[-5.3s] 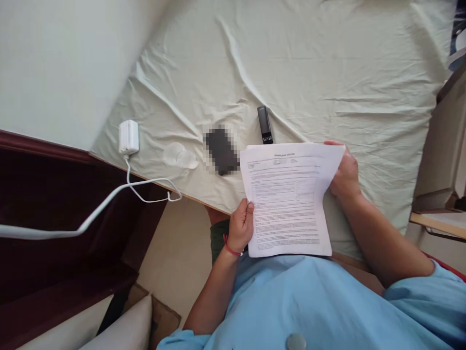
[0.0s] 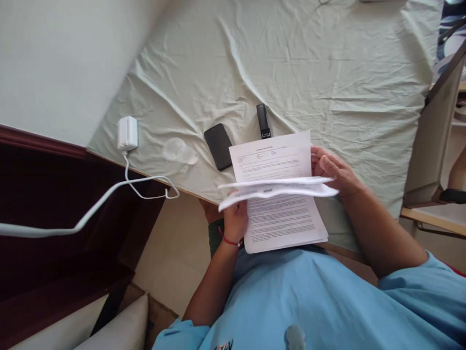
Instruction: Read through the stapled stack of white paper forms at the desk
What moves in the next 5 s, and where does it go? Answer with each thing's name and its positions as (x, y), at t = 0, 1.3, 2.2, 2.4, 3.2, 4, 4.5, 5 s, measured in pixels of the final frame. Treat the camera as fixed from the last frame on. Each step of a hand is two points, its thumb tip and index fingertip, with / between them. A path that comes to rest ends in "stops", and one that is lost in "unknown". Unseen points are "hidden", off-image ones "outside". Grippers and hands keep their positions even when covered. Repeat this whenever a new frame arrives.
right hand: (319, 156)/(298, 150) (302, 158)/(306, 160) (304, 158)/(307, 159) (304, 163)/(307, 162) (307, 163)/(305, 166) (303, 163)/(306, 156) (304, 161)/(304, 163) (318, 175)/(316, 173)

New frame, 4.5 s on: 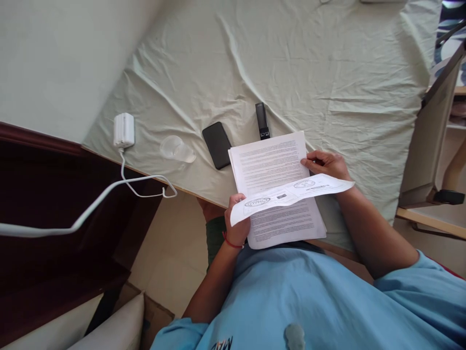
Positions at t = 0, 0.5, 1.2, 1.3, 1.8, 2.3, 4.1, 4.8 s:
left hand: (252, 202)/(246, 201) (248, 198)/(236, 192) (248, 204)/(246, 197) (248, 204)/(246, 200) (254, 211)/(250, 204) (249, 202)/(249, 207) (248, 199)/(240, 190) (252, 201)/(251, 202)
right hand: (302, 161)/(302, 162) (315, 175)/(314, 173) (338, 222)/(327, 224) (337, 220)/(324, 223) (310, 152)/(311, 146) (301, 162)/(306, 164) (322, 151)/(311, 148) (316, 162)/(314, 152)

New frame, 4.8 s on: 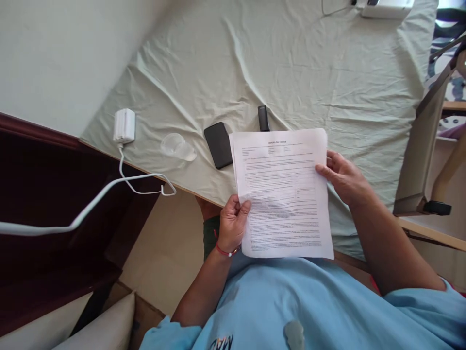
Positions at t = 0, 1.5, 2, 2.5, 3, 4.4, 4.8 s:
stapled stack of white paper forms: (282, 193) (293, 207) (294, 209) (292, 204) (287, 199) (291, 200) (295, 195)
left hand: (251, 201)/(250, 202) (273, 182)/(279, 185) (282, 181)/(283, 180) (278, 176)/(279, 175) (270, 174)/(273, 171) (268, 184)/(275, 188) (265, 173)/(267, 175)
right hand: (316, 165)/(313, 156) (298, 151)/(290, 146) (273, 154)/(274, 163) (270, 148)/(273, 158) (309, 159)/(305, 157) (285, 142)/(282, 147) (279, 143)/(279, 150)

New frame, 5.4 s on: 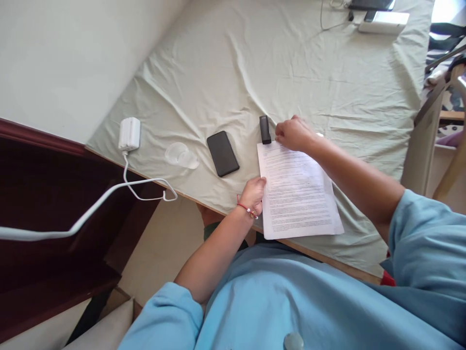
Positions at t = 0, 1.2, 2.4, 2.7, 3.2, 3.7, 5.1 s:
stapled stack of white paper forms: (297, 189) (287, 203) (300, 203) stops
black smartphone: (223, 154) (223, 154) (223, 154) (223, 154) (223, 151) (223, 163) (221, 169)
left hand: (271, 177)/(272, 180) (256, 200)/(261, 199) (206, 180)/(200, 179) (211, 168)/(196, 165) (239, 160)/(210, 150) (234, 168)/(210, 156) (222, 192)/(210, 185)
right hand: (277, 137)/(274, 137) (323, 164)/(314, 163) (325, 173)/(328, 181) stops

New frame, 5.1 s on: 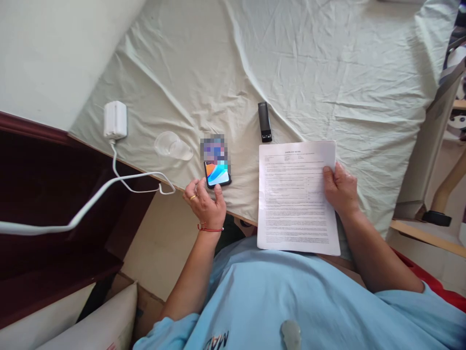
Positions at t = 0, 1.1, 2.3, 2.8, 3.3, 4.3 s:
stapled stack of white paper forms: (298, 196) (297, 196) (297, 196) (297, 196) (302, 194) (288, 196)
left hand: (217, 186)/(205, 178) (211, 179)/(209, 172) (211, 175)/(208, 166) (211, 175)/(208, 166) (236, 205)/(229, 191) (258, 212)/(262, 217)
right hand: (325, 168)/(327, 176) (325, 169)/(327, 176) (324, 167)/(327, 176) (325, 168)/(327, 176) (332, 166)/(327, 171) (324, 164)/(320, 166)

